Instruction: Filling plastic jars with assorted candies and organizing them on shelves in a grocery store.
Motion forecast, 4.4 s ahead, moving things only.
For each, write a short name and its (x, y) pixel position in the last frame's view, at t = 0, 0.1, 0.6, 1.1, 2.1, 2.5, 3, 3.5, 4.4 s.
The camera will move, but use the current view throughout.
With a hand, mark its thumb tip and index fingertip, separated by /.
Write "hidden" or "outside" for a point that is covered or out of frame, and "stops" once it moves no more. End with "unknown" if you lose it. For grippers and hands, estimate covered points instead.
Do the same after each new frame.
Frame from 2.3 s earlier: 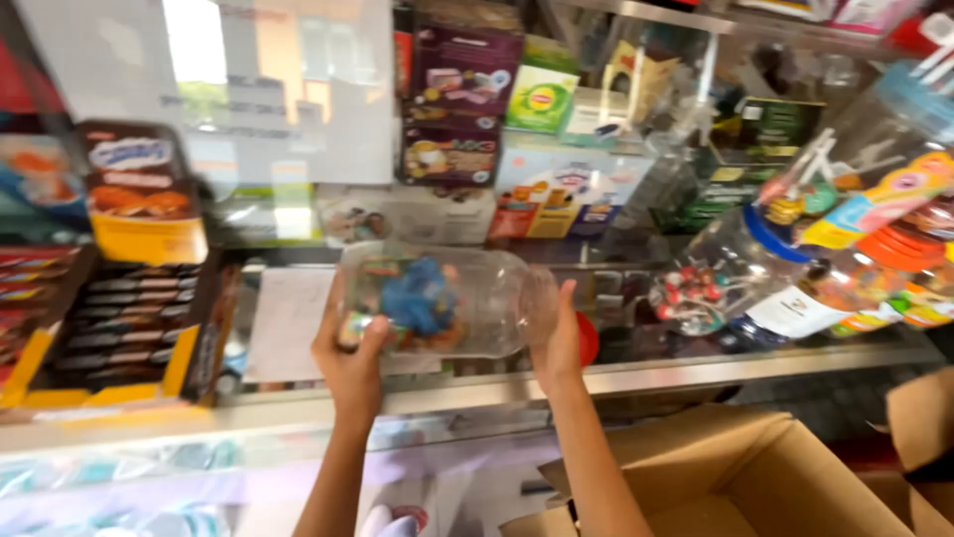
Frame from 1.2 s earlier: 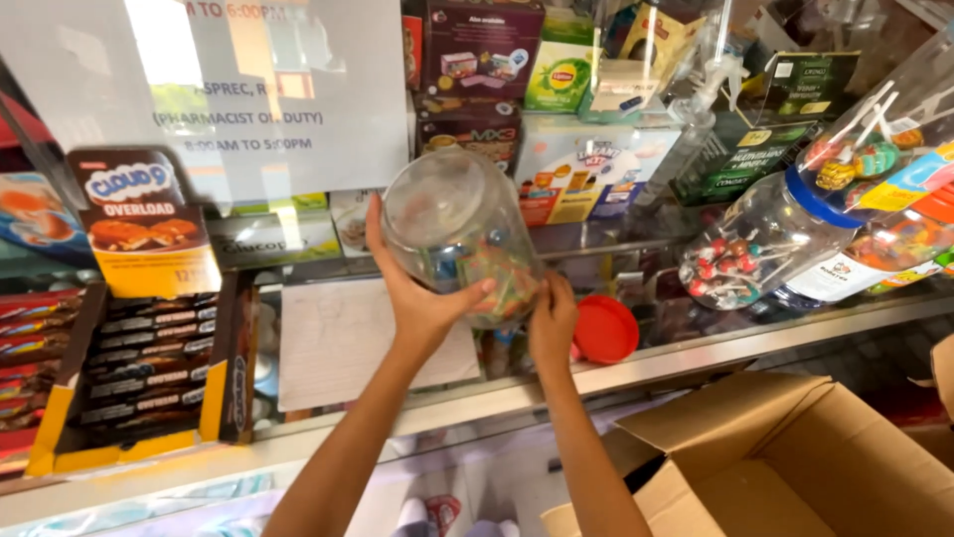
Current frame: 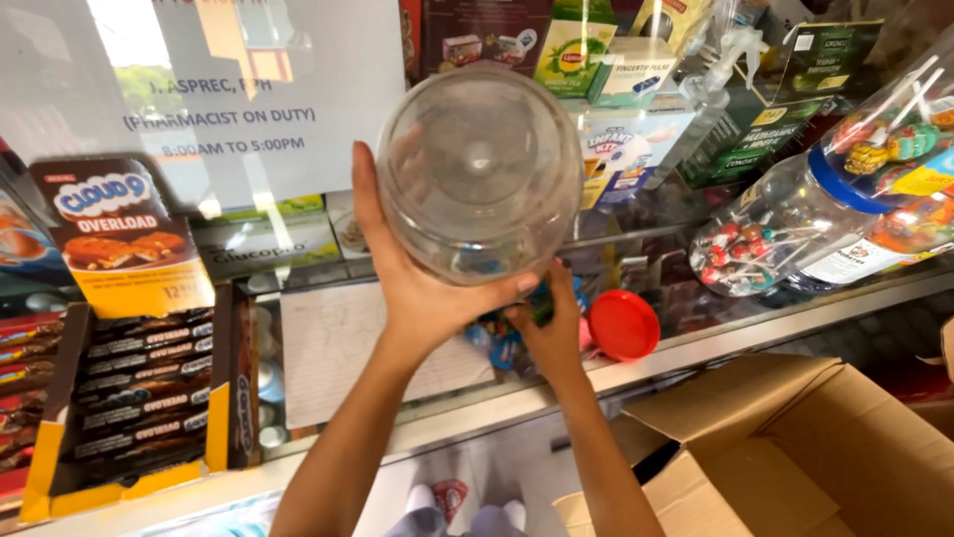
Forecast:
clear plastic jar: (480, 179) (470, 177) (386, 167) (400, 237) (397, 309) (395, 307) (379, 316) (381, 308) (377, 304)
heap of assorted wrapped candies: (514, 321) (505, 326) (498, 311) (562, 307) stops
bunch of green gum packets: hidden hidden hidden hidden (575, 267) (513, 341) hidden hidden hidden
left hand: (531, 285)/(357, 167) (520, 282)/(339, 163) (410, 255)/(231, 196) (299, 283)/(291, 215) (301, 349)/(369, 294) (302, 353)/(366, 291) (280, 361)/(341, 291) stops
right hand: (507, 310)/(550, 263) (504, 305)/(545, 258) (525, 290)/(547, 250) (540, 308)/(550, 289) (561, 279)/(561, 254) (519, 329)/(489, 288) (495, 320)/(476, 300) (510, 361)/(482, 305) (486, 325)/(478, 282)

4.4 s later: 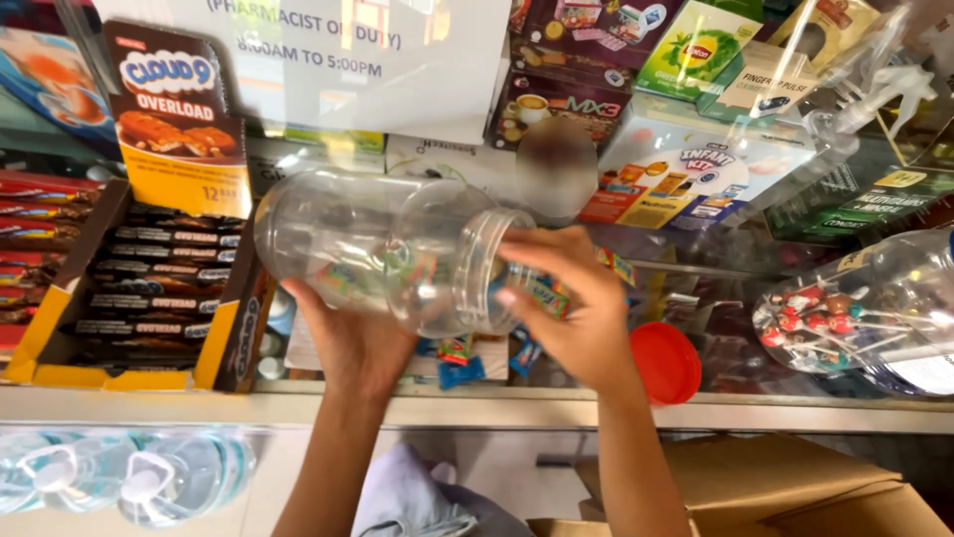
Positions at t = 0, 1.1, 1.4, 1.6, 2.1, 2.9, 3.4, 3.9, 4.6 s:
bunch of green gum packets: hidden (596, 274) (609, 278) (567, 275) (511, 285) hidden hidden hidden hidden
bunch of green gum packets: (455, 351) (455, 351) (455, 351) (455, 351) (455, 351) (474, 332) (482, 324) (538, 248) hidden
left hand: (282, 285)/(362, 227) (274, 291)/(356, 219) (289, 288)/(362, 228) (289, 287)/(364, 220) (296, 285)/(373, 227) (275, 285)/(361, 220) (272, 288)/(363, 225) (293, 283)/(384, 228) (283, 287)/(370, 225)
right hand: (498, 302)/(498, 254) (563, 314)/(580, 265) (596, 288)/(606, 269) (570, 271)/(580, 249) (512, 305)/(498, 243) (489, 272)/(482, 237) (473, 341)/(461, 314) (563, 250)/(560, 215) (616, 299)/(619, 249)

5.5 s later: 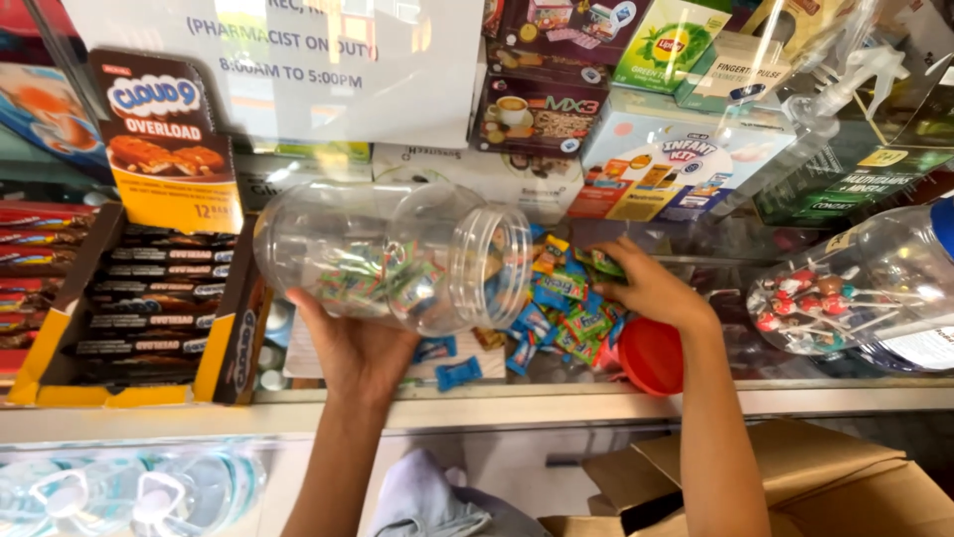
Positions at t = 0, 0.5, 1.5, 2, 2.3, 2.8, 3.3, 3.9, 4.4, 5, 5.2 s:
bunch of green gum packets: (604, 264) (667, 240) (585, 228) hidden hidden hidden hidden hidden hidden hidden hidden
bunch of green gum packets: hidden hidden hidden hidden hidden (629, 262) (609, 278) (603, 271) (598, 236) hidden hidden
left hand: (284, 296)/(365, 234) (278, 291)/(362, 232) (300, 281)/(375, 231) (288, 281)/(352, 222) (288, 285)/(365, 227) (288, 288)/(356, 229) (287, 286)/(366, 230) (293, 278)/(366, 224) (301, 278)/(372, 222) (284, 287)/(358, 227) (282, 291)/(356, 228)
right hand: (596, 284)/(589, 250) (664, 231)/(659, 227) (573, 217)/(591, 212) (530, 249)/(546, 183) (580, 355)/(550, 274) (607, 271)/(607, 262) (593, 291)/(573, 259) (591, 279)/(597, 259) (602, 215)/(621, 211) (493, 268)/(494, 250) (593, 234)/(587, 213)

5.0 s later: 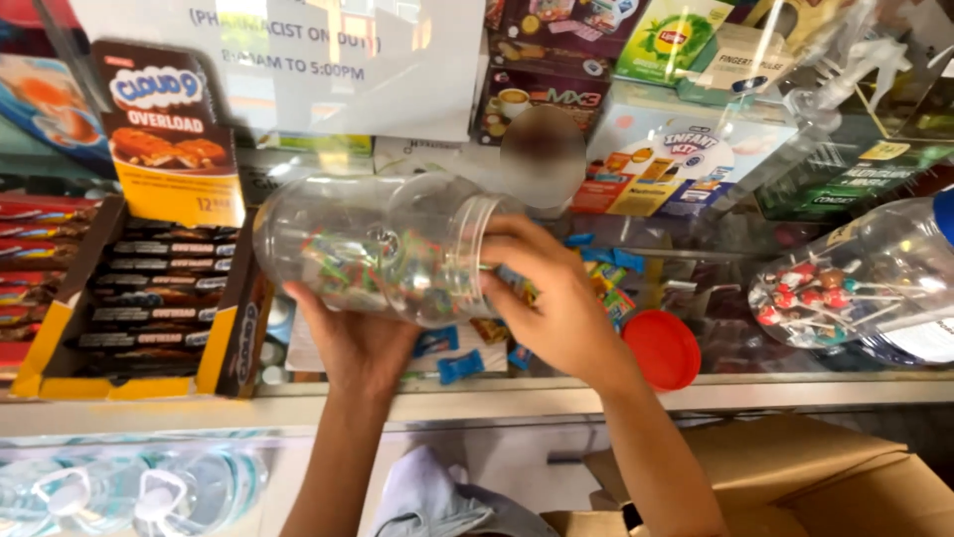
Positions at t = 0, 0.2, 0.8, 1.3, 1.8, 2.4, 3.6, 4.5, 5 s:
bunch of green gum packets: hidden hidden (625, 270) (625, 287) (636, 282) (637, 279) (610, 294) hidden hidden
right hand: (491, 269)/(493, 252) (588, 238)/(583, 217) (613, 286)/(630, 260) (624, 303)/(622, 282) (623, 302)/(629, 279) (627, 291)/(636, 271) (602, 312)/(615, 288) (584, 271)/(580, 261) (555, 300)/(548, 277)

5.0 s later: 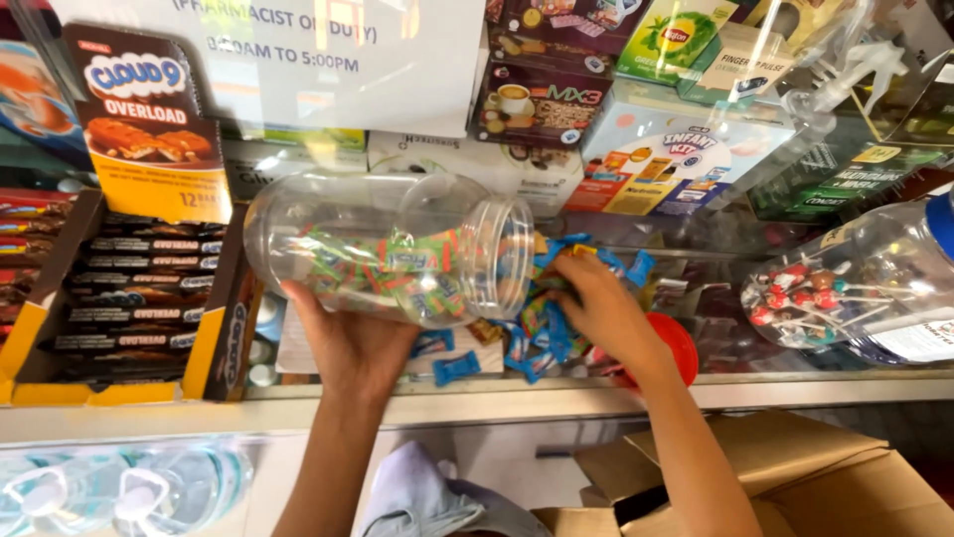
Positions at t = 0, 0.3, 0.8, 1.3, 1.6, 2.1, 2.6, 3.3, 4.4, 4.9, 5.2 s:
clear plastic jar: (389, 248) (392, 248) (393, 247) (391, 246) (392, 241) (394, 244) (388, 244) (389, 243) (391, 238) (383, 236) (374, 232)
bunch of green gum packets: hidden (560, 293) (605, 248) hidden hidden hidden hidden hidden hidden hidden hidden
bunch of green gum packets: hidden hidden hidden hidden (549, 312) (557, 289) (593, 263) (582, 266) (592, 251) hidden hidden
left hand: (279, 287)/(356, 232) (284, 286)/(359, 231) (285, 284)/(359, 232) (284, 283)/(358, 223) (284, 282)/(358, 225) (288, 283)/(363, 230) (280, 284)/(358, 226) (280, 283)/(359, 221) (283, 275)/(360, 219) (273, 278)/(350, 215) (263, 281)/(341, 215)
right hand: (557, 298)/(550, 274) (553, 303)/(549, 286) (609, 250)/(603, 243) (532, 263)/(515, 231) (545, 332)/(540, 302) (557, 297)/(549, 272) (591, 258)/(599, 248) (565, 263)/(574, 256) (595, 228)/(608, 222) (498, 219)/(505, 162) (594, 207)/(585, 193)

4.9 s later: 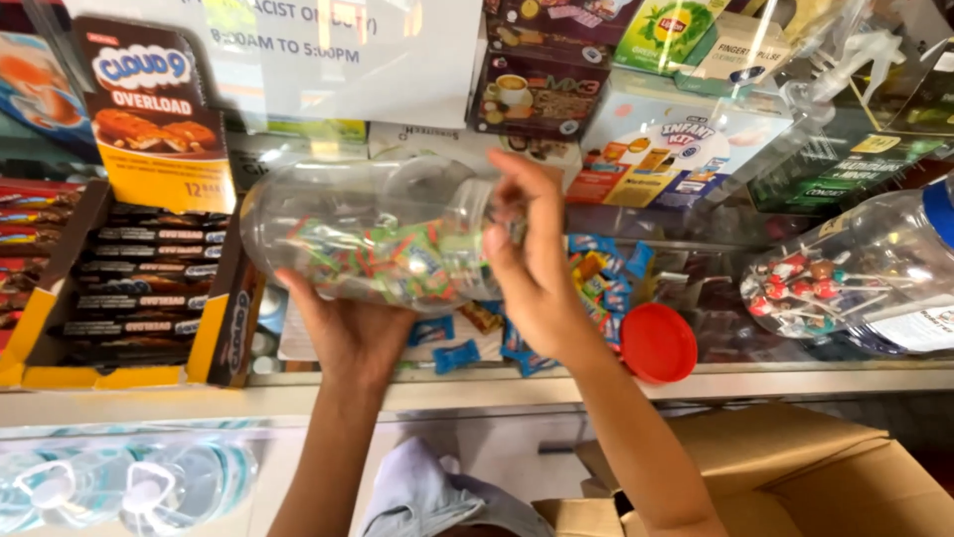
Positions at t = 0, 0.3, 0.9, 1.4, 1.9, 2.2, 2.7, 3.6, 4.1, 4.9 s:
clear plastic jar: (382, 234) (373, 231) (372, 237) (379, 240) (383, 241) (381, 241) (376, 239) (384, 241) (380, 240) (409, 231)
bunch of green gum packets: hidden hidden (576, 296) (598, 266) (544, 259) hidden hidden hidden hidden hidden
bunch of green gum packets: hidden hidden hidden hidden hidden (580, 306) (581, 297) (500, 248) hidden hidden
left hand: (274, 275)/(349, 215) (264, 279)/(340, 215) (266, 281)/(326, 218) (274, 282)/(345, 223) (280, 278)/(351, 222) (274, 281)/(350, 218) (271, 282)/(344, 225) (277, 280)/(349, 227) (269, 281)/(349, 223) (283, 272)/(361, 214)
right hand: (493, 215)/(500, 160) (589, 204)/(579, 190) (557, 308)/(585, 258) (597, 276)/(610, 248) (553, 262)/(551, 225) (543, 228)/(538, 218) (570, 316)/(592, 265) (514, 261)/(526, 214) (508, 289)/(496, 257) (553, 268)/(553, 258)

